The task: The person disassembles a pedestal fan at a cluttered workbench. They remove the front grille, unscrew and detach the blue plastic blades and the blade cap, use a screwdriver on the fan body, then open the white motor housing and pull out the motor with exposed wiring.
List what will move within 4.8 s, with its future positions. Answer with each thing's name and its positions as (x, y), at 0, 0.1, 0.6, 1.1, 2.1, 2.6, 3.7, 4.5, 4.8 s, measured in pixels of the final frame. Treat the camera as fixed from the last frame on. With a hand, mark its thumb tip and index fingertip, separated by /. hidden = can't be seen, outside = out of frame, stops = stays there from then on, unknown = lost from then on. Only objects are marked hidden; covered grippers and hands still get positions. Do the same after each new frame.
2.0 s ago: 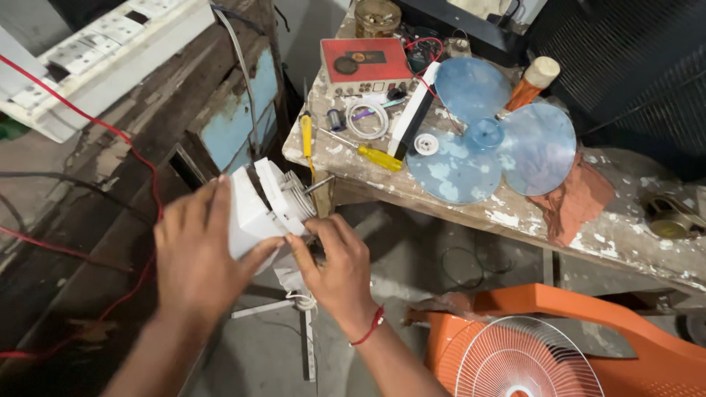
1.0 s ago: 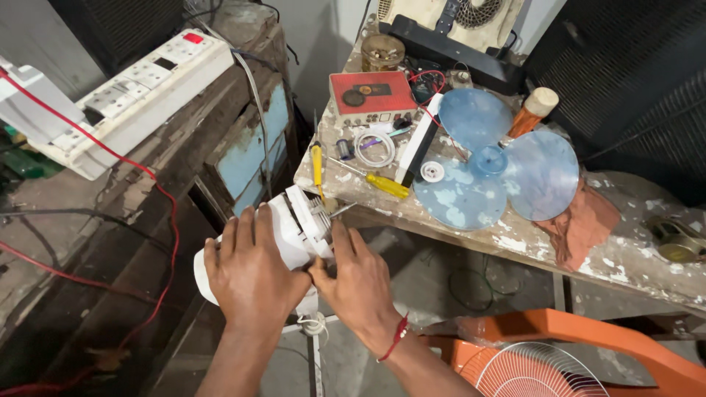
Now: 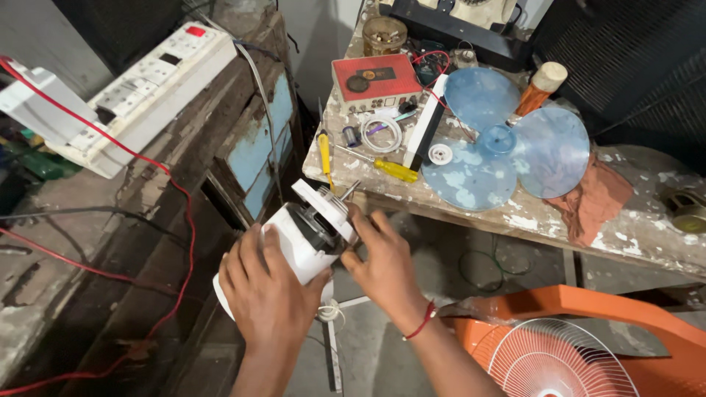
white plastic motor housing cover: (274, 261) (269, 266) (266, 294) (214, 336) (167, 377) outside (140, 370) (227, 252) (249, 260)
pedestal fan motor with wiring: (317, 223) (315, 225) (308, 247) (300, 247) (316, 241) (314, 245) (308, 246) stops
left hand: (323, 273)/(268, 226) (318, 278)/(259, 230) (316, 306)/(239, 267) (264, 352)/(164, 313) (221, 369)/(119, 325) outside/(107, 349) (143, 351)/(163, 318) (72, 207)/(147, 228) (52, 245)/(229, 230)
right hand: (345, 251)/(350, 205) (348, 252)/(355, 207) (349, 269)/(363, 216) (330, 308)/(341, 279) (292, 316)/(296, 301) (277, 303)/(258, 298) (243, 312)/(247, 296) (316, 250)/(280, 236) (370, 282)/(313, 269)

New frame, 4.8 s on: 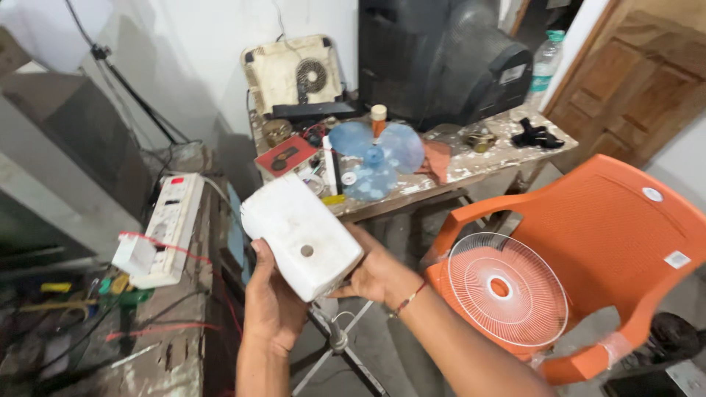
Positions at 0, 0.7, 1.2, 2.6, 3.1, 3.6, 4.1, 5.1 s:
white plastic motor housing cover: (301, 236) (412, 216) (505, 214) (508, 278) (503, 274) (503, 274) (503, 274) hidden
left hand: (254, 243)/(291, 227) (384, 220)/(354, 213) (491, 209)/(499, 220) (510, 276)/(497, 274) (534, 245)/(511, 235) (446, 262)/(423, 265) (289, 307)/(267, 297) (296, 261)/(277, 260)
right hand: (345, 225)/(321, 241) (435, 223)/(433, 213) (555, 203)/(518, 213) (524, 273)/(524, 269) (547, 242)/(535, 236) (468, 254)/(455, 245) (328, 292)/(321, 275) (316, 228)/(302, 215)

